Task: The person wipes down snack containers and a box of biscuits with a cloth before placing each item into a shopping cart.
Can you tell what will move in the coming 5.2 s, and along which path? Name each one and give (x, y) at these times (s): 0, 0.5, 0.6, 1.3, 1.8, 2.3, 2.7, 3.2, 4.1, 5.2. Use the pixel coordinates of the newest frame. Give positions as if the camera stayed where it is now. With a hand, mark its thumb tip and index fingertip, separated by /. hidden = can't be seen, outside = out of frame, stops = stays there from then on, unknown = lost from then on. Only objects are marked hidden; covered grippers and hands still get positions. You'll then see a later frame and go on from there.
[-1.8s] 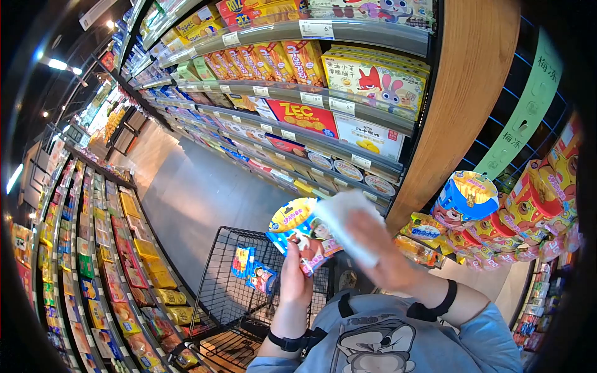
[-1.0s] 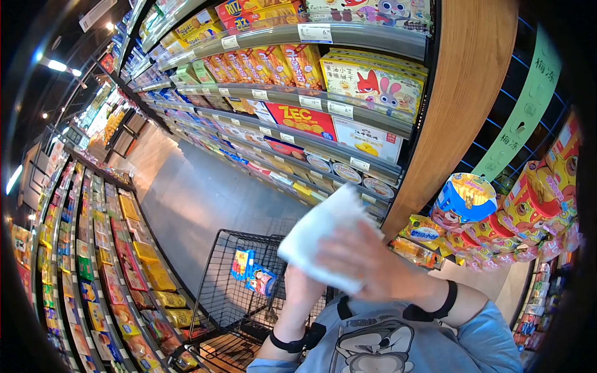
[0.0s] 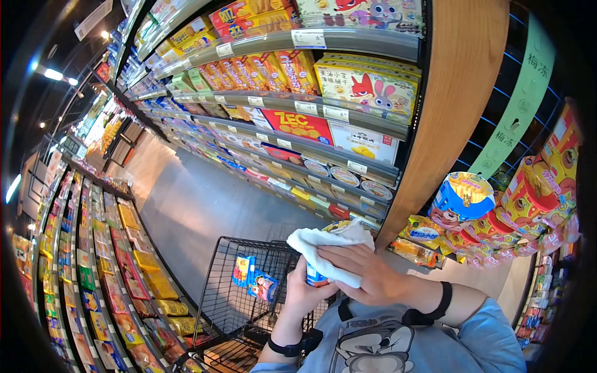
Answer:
white cloth: (325, 248) (401, 227) (417, 253) (486, 258) (486, 246) (481, 255) (428, 272) (322, 278) (306, 258) (359, 226)
blue cartoon fries snack pack: (319, 269) (340, 242) (335, 230) (487, 177) (487, 166) (483, 171) (490, 169) stops
blue cartoon fries snack pack: (264, 286) (264, 286) (264, 286) (264, 286) (264, 286) (264, 286) (264, 286) (244, 287) (246, 296) (322, 254)
left hand: (340, 282)/(321, 256) (348, 274)/(328, 242) (349, 265)/(326, 230) (480, 216)/(472, 153) (485, 202)/(466, 148) (477, 204)/(465, 154) (406, 221)/(396, 188) (268, 280)/(274, 286) (254, 302)/(256, 295) (318, 274)/(310, 248)
right hand: (339, 282)/(323, 254) (406, 252)/(402, 228) (418, 265)/(416, 236) (486, 234)/(515, 205) (491, 219)/(511, 195) (486, 244)/(515, 214) (423, 274)/(429, 251) (321, 270)/(315, 257) (305, 247)/(304, 244) (353, 256)/(340, 242)

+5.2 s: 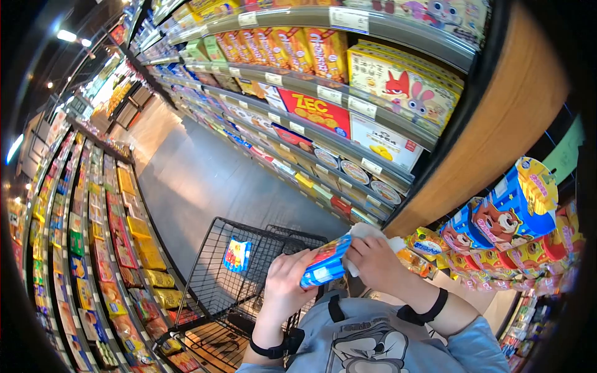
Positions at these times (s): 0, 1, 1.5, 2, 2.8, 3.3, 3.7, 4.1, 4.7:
white cloth: (368, 235) (367, 231) (321, 246) (345, 238) (380, 229) (398, 260) (465, 307) (522, 314) (550, 279)
blue cartoon fries snack pack: (326, 262) (313, 253) (296, 242) (287, 233) (277, 228) (346, 259) (453, 250) hidden hidden
left hand: (318, 280)/(314, 254) (320, 283)/(309, 256) (268, 251)/(302, 240) (261, 240)/(302, 229) (271, 248)/(282, 232) (333, 291)/(329, 258) (414, 293)/(425, 239) (545, 275)/(556, 168) (579, 214)/(570, 121)
right hand: (357, 266)/(346, 249) (378, 247)/(372, 226) (334, 294)/(316, 263) (355, 258)/(351, 226) (384, 249)/(379, 229) (385, 261)/(366, 245) (438, 318)/(473, 265) (543, 282)/(560, 245) unknown

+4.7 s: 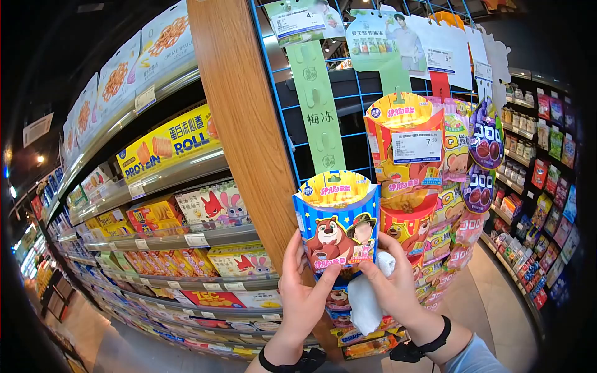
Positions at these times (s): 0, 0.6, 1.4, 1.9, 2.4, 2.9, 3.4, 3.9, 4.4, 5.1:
white cloth: (368, 298) (380, 303) (392, 307) (384, 313) (309, 368) outside outside (253, 370) outside outside
blue cartoon fries snack pack: (338, 222) (348, 229) (345, 245) (338, 236) stops
blue cartoon fries snack pack: outside outside outside outside outside outside outside outside outside (228, 372)
left hand: (338, 263)/(300, 232) (279, 241)/(309, 211) (293, 213)/(331, 198) (316, 244)/(306, 210) (258, 350)/(255, 338) outside outside outside outside outside/(242, 372)
right hand: (362, 265)/(374, 235) (381, 269)/(385, 235) (385, 284)/(390, 246) (377, 295)/(384, 250) (317, 370)/(301, 341) outside/(235, 372) outside/(237, 370) (254, 364)/(256, 362) outside outside

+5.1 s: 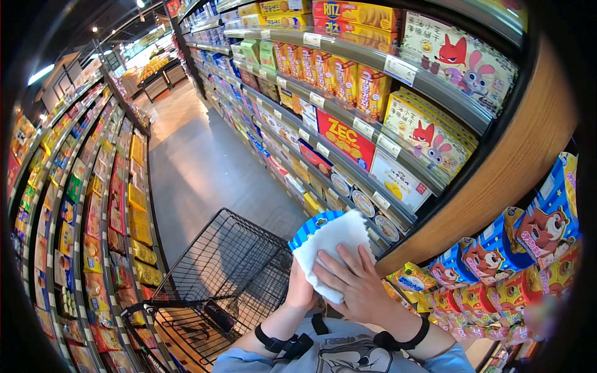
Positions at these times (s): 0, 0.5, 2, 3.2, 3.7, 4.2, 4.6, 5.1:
white cloth: (334, 252) (365, 256) (361, 264) (326, 283) (304, 272) (373, 254) (358, 266) (395, 329)
blue cartoon fries snack pack: (312, 233) (321, 266) (319, 283) (278, 253) (295, 236) (298, 249) (306, 241) (367, 263)
left hand: (304, 249)/(319, 238) (287, 261)/(313, 249) (327, 319)/(336, 270) (265, 269)/(288, 241) (269, 254)/(322, 236) (259, 237)/(315, 228) (273, 235)/(319, 224) (376, 254)/(393, 209)
right hand: (330, 295)/(316, 267) (368, 258)/(354, 248) (367, 313)/(357, 275) (339, 306)/(323, 279) (311, 318)/(286, 296) (375, 284)/(377, 252) (349, 305)/(334, 281) (385, 320)/(403, 275)

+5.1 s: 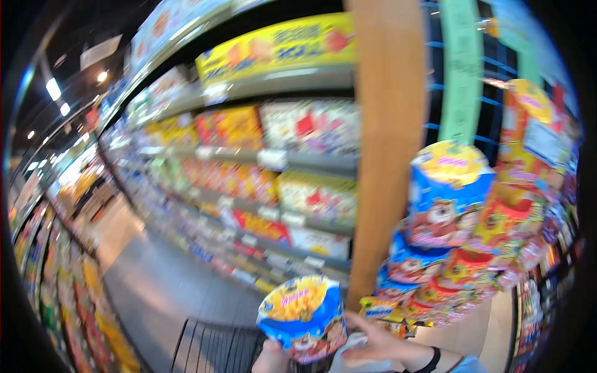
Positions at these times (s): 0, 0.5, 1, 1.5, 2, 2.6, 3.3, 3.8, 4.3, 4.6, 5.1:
white cloth: (354, 354) (442, 326) (484, 226) (493, 213) (486, 235) (469, 324) (330, 358) (314, 349) (271, 330) (262, 317) (276, 281)
blue cartoon fries snack pack: (303, 319) (414, 267) (475, 96) (476, 85) (473, 102) (460, 115) stops
black wire shopping cart: (216, 350) (216, 350) (216, 350) (216, 350) (216, 350) (216, 350) outside (209, 364) (169, 319) (169, 299) (179, 284)
left hand: (294, 311)/(303, 273) (384, 316)/(353, 249) (463, 175)/(436, 106) (460, 176)/(451, 111) (459, 192)/(445, 134) (348, 286)/(333, 248) outside outside (191, 331)/(189, 334) (175, 312)/(173, 316) (172, 304)/(170, 305)
right hand: (341, 352)/(337, 315) (414, 330)/(436, 279) (508, 162)/(494, 137) (516, 140)/(495, 125) (505, 163)/(485, 147) (448, 337)/(460, 297) (329, 359)/(323, 350) (309, 344)/(306, 338) (268, 319)/(270, 314) (257, 310)/(264, 302) (275, 274)/(282, 266)

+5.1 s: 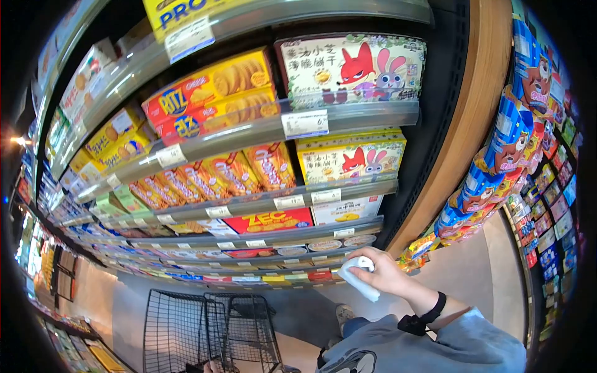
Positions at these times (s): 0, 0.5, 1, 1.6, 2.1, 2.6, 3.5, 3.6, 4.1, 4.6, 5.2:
white cloth: (358, 278) (376, 177) (388, 182) (351, 253) (346, 273) (362, 287) (359, 288) (360, 290) (351, 289) (305, 284) (248, 292)
black wire shopping cart: (205, 336) (197, 288) stops
yellow cartoon biscuit box: (352, 161) (352, 161) (355, 167) (311, 246) (291, 246) (303, 260) (302, 261) (301, 261) (297, 257) (247, 264) (215, 281)
left hand: (215, 362)/(211, 362) (283, 269)/(274, 251) (306, 234)/(298, 210) (278, 267)/(275, 246) (235, 249)/(251, 238) (239, 239)/(257, 230) (243, 251)/(255, 274) (245, 252)/(255, 273) (249, 263)/(257, 252) (202, 257)/(204, 241) (182, 276)/(184, 270)
right hand: (353, 271)/(352, 257) (371, 184)/(374, 144) (374, 181)/(373, 147) (340, 252)/(342, 213) (346, 247)/(361, 214) (365, 253)/(355, 237) (355, 253)/(357, 264) (356, 254)/(358, 266) (350, 254)/(352, 263) (295, 272)/(294, 241) (236, 280)/(235, 269)

